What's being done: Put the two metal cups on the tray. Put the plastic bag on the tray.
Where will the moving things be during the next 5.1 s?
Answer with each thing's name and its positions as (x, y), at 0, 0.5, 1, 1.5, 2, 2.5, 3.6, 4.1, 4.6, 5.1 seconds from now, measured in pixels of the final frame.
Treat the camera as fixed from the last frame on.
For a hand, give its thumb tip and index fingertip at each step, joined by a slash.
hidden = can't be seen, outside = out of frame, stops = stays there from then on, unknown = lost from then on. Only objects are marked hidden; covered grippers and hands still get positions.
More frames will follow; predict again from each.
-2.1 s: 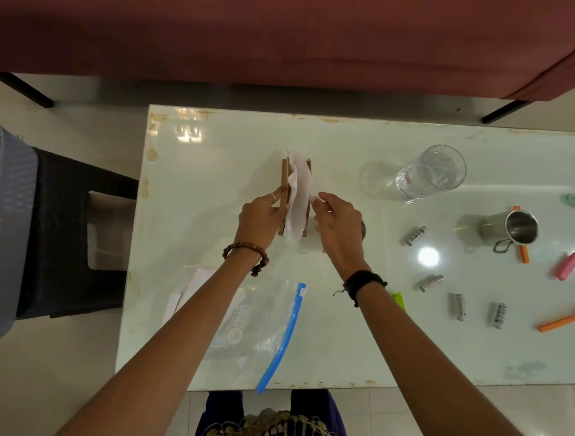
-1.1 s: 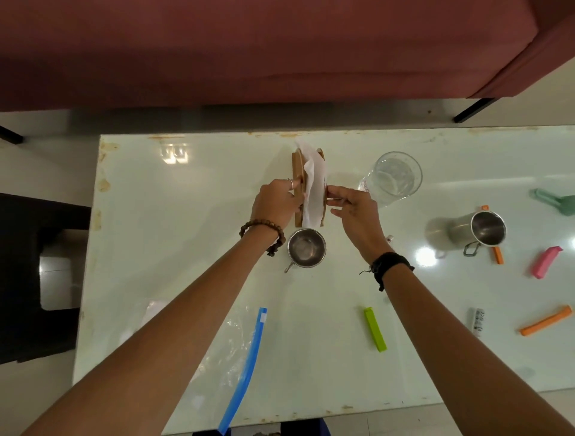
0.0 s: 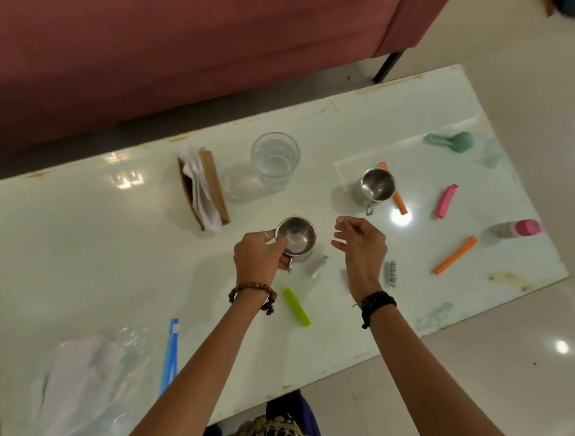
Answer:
steel cup: (296, 236) (349, 200) (266, 235) outside outside outside outside stops
steel cup: (376, 186) (381, 183) (332, 223) outside outside outside outside stops
clear zip bag with blue seal: (103, 378) (103, 378) (103, 378) (103, 378) (103, 378) (103, 378) (103, 378) (103, 378) (103, 378) (83, 375)
left hand: (283, 236)/(283, 232) (329, 205)/(342, 208) (252, 236)/(250, 225) outside outside outside outside outside (143, 361)/(156, 333) (49, 323)/(61, 307)
right hand: (343, 222)/(339, 220) (377, 192)/(372, 202) (330, 237)/(322, 255) outside outside outside outside outside (172, 338)/(186, 325) (85, 341)/(75, 339)

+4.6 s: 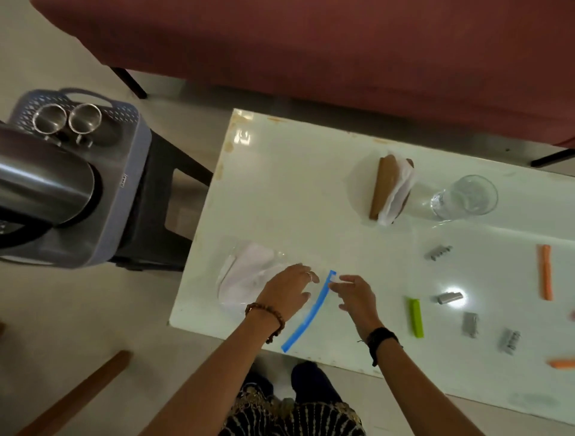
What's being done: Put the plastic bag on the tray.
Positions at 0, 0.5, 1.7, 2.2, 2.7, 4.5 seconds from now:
clear zip bag with blue seal: (270, 289) (291, 274) (287, 200) (271, 204) (190, 167) (55, 100)
left hand: (308, 287)/(318, 273) (311, 231)/(323, 225) (241, 143)/(244, 138) (210, 144)/(220, 145) (145, 186)/(170, 182) unknown
right hand: (330, 284)/(336, 281) (320, 254)/(315, 249) (339, 218)/(342, 221) (291, 195)/(307, 204) (182, 153)/(199, 161) (69, 120)/(66, 116)

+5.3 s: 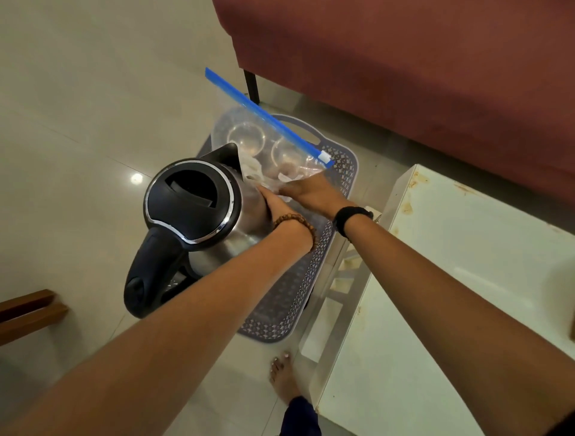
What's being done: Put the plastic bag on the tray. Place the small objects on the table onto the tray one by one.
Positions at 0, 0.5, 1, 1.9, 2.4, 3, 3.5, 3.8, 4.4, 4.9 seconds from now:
clear zip bag with blue seal: (268, 137) (260, 138) (256, 133) stops
white battery: outside outside outside outside outside (533, 403) (264, 290) (265, 290) (278, 306) (278, 306)
white battery: outside outside outside outside outside outside (297, 281) (277, 303) (292, 313) (292, 313)

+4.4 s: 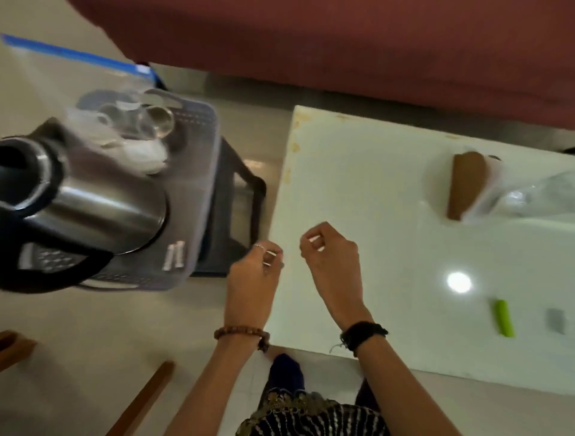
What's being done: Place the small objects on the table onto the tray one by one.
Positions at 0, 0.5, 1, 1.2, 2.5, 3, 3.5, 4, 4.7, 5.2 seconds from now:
white battery: (556, 321) (556, 321) (561, 318) (567, 319) (156, 249) (156, 253) stops
white battery: outside outside outside outside (164, 240) (173, 249) (180, 258) stops
lime green bag clip: (503, 318) (503, 318) (503, 318) (503, 318) (503, 318) (503, 318) (503, 318) (503, 318) outside outside
left hand: (278, 256)/(282, 254) (506, 316)/(505, 317) outside/(565, 323) outside/(573, 328) (154, 244)/(153, 257) (162, 251)/(166, 258) (370, 272)/(378, 270) (522, 332)/(497, 322) outside outside
right hand: (305, 238)/(303, 244) (555, 315)/(545, 315) outside outside (161, 239)/(162, 230) (172, 233)/(174, 236) (386, 258)/(380, 257) outside outside outside

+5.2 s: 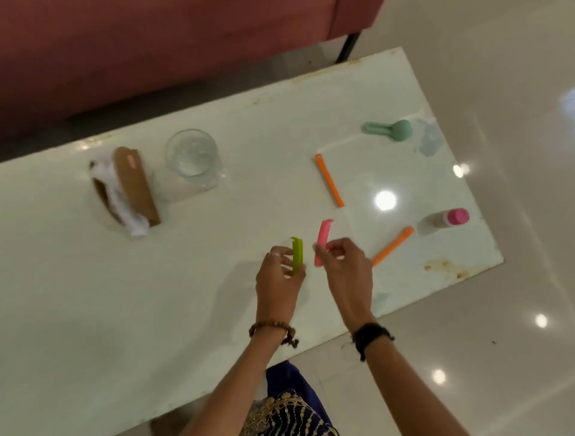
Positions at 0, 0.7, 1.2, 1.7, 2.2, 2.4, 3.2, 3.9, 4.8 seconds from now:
lime green bag clip: (297, 255) outside outside outside stops
pink bag clip: (323, 241) outside outside outside stops
orange bag clip: (329, 181) (329, 181) (329, 181) (329, 181) (329, 181) (329, 181) (337, 209) outside outside
orange bag clip: (393, 245) (393, 245) (393, 245) (393, 245) (393, 245) (393, 245) (382, 240) outside outside
left hand: (303, 264)/(297, 254) outside outside outside (222, 297)/(226, 295) (320, 262)/(324, 262) (339, 207)/(334, 204) outside outside
right hand: (317, 242)/(322, 250) outside outside outside (239, 286)/(240, 297) (342, 255)/(340, 268) (379, 245)/(376, 255) outside outside

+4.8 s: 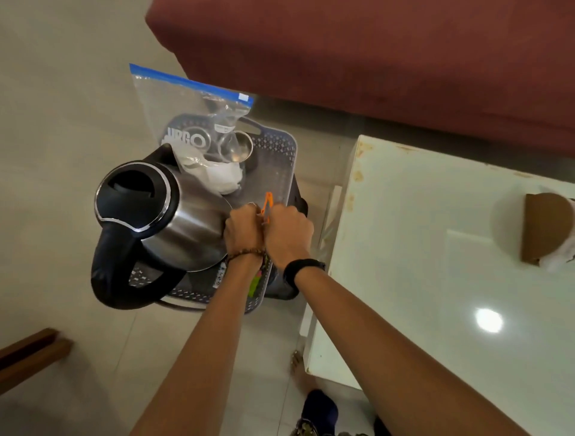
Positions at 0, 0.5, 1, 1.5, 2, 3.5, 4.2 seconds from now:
orange bag clip: (265, 205) (268, 217) stops
orange bag clip: (270, 202) (272, 224) stops
mint green measuring scoop: outside outside outside outside outside (262, 217) (255, 191)
small white bottle with pink cap: outside outside outside outside outside (301, 202) (266, 174)
left hand: (257, 213)/(257, 217) (375, 262)/(380, 256) outside outside outside (256, 231)/(252, 220) (252, 202)/(243, 187)
right hand: (277, 212)/(274, 220) (393, 258)/(390, 251) outside outside outside (295, 211)/(299, 194) (277, 167)/(268, 154)

